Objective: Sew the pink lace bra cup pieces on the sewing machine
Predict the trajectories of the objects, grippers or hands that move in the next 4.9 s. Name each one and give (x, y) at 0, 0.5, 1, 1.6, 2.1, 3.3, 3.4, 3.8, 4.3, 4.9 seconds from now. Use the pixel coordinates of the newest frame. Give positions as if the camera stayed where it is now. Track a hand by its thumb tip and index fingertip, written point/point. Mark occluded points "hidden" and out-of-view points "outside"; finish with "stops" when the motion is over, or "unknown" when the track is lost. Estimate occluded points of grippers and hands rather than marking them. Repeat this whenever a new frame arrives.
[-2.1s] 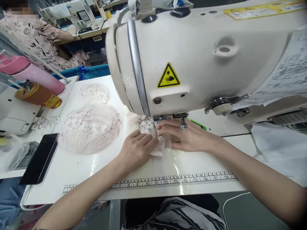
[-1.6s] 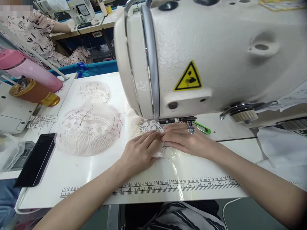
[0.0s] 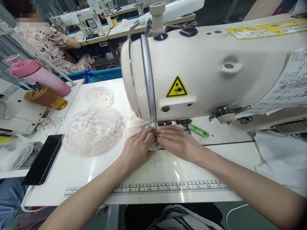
pink lace bra cup piece: (143, 128) (143, 128) (144, 127) (143, 126) (143, 125) (140, 122) stops
left hand: (148, 143)/(155, 137) (148, 140)/(155, 136) (153, 140)/(159, 130) (155, 138)/(160, 129) (157, 139)/(160, 138) (147, 139)/(159, 131) (146, 138)/(158, 131) (148, 137)/(157, 129) (153, 140)/(158, 127) (156, 138)/(159, 127)
right hand: (161, 139)/(157, 142) (161, 136)/(158, 140) (167, 133)/(163, 136) (169, 130)/(162, 131) unknown

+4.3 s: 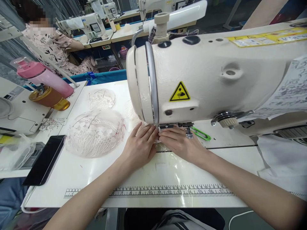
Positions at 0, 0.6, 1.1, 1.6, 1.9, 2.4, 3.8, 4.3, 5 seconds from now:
pink lace bra cup piece: (141, 124) (141, 123) (141, 123) (140, 120) (138, 116) stops
left hand: (154, 142)/(159, 130) (157, 141)/(161, 129) (155, 141)/(158, 139) (152, 139)/(156, 136) (151, 139)/(155, 136) (151, 140)/(160, 131) (153, 138)/(158, 129) (153, 138)/(157, 128) (154, 139)/(159, 132)
right hand: (166, 137)/(162, 141) (174, 131)/(164, 134) (171, 134)/(162, 134) (163, 137)/(159, 139) (159, 137)/(157, 136) (163, 137)/(158, 140) (165, 133)/(161, 135) (166, 130)/(163, 133) (164, 135)/(163, 131)

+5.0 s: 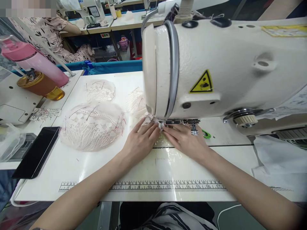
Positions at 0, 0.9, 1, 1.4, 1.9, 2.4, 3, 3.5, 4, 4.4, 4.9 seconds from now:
pink lace bra cup piece: (93, 127) (93, 127) (93, 127) (93, 127) (93, 127) (95, 125) (171, 173) (159, 156) (154, 148) (152, 144) (151, 142)
left hand: (156, 135)/(161, 128) (156, 134)/(158, 124) (155, 133)/(158, 123) (154, 133)/(158, 123) (154, 114)/(152, 113) (110, 132)/(112, 119) (172, 175)/(174, 169) (160, 146)/(162, 131) (159, 140)/(164, 129) (158, 135)/(163, 126) (157, 135)/(162, 126)
right hand: (166, 131)/(165, 128) (162, 133)/(161, 126) (162, 133)/(161, 125) (165, 129)/(164, 128) (168, 124)/(168, 127) (168, 125)/(172, 130) (173, 127)/(165, 128) (177, 130)/(167, 133) (176, 131)/(166, 129) (174, 132)/(163, 125) (175, 131)/(163, 126)

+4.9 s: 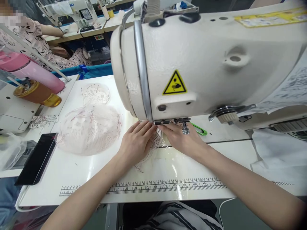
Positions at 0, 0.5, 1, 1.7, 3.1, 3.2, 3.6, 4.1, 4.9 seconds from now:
pink lace bra cup piece: (146, 142) (147, 139) (146, 133) (145, 129) (145, 129) (144, 129) (143, 128) (141, 125) (141, 122)
left hand: (151, 136)/(157, 126) (150, 185)/(151, 156) (146, 148)/(146, 139) (148, 136)/(158, 127) (148, 138)/(157, 126) (148, 138)/(158, 126) (146, 139)/(157, 130) (141, 137)/(153, 128) (150, 139)/(153, 125)
right hand: (169, 130)/(158, 126) (171, 130)/(159, 130) (164, 132)/(160, 134) (165, 132)/(160, 134) unknown

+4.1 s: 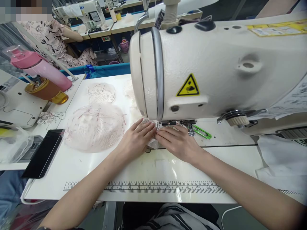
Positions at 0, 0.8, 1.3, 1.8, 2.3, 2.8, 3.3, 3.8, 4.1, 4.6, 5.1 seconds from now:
pink lace bra cup piece: (145, 125) (145, 122) (144, 120) (144, 119) (143, 119) (144, 119) (144, 121) (146, 124) stops
left hand: (146, 138)/(157, 129) (154, 140)/(157, 126) (154, 140)/(159, 127) (156, 138)/(159, 128) (155, 136)/(158, 137) (148, 138)/(154, 136) (146, 142)/(151, 140) (154, 144)/(162, 131) (151, 143)/(161, 131) (150, 142)/(160, 130) (156, 141)/(161, 128)
right hand: (164, 135)/(158, 137) (168, 134)/(160, 136) (167, 132)/(164, 131) (170, 129)/(167, 128) (170, 131)/(164, 130) (165, 134)/(161, 136) (156, 144)/(156, 147) (160, 143)/(157, 148) (157, 144)/(157, 149) (157, 144)/(157, 148) (165, 140)/(162, 145)

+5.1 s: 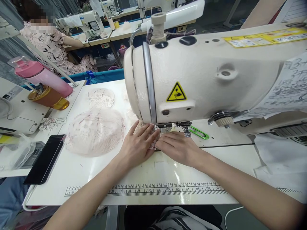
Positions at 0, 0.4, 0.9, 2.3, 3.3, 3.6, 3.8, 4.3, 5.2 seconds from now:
pink lace bra cup piece: (144, 128) (143, 127) (141, 124) (139, 120) (139, 117) (138, 117) stops
left hand: (155, 143)/(160, 130) (156, 144)/(160, 130) (156, 144)/(161, 135) (151, 137)/(156, 129) (155, 137)/(157, 128) (154, 137)/(156, 128) (156, 140)/(159, 131) stops
right hand: (163, 142)/(161, 147) (166, 137)/(165, 142) (165, 135)/(167, 137) (165, 132)/(160, 134) (166, 128)/(161, 126) (164, 133)/(158, 129) (165, 132)/(161, 128) (163, 134)/(160, 129) (163, 135)/(160, 128)

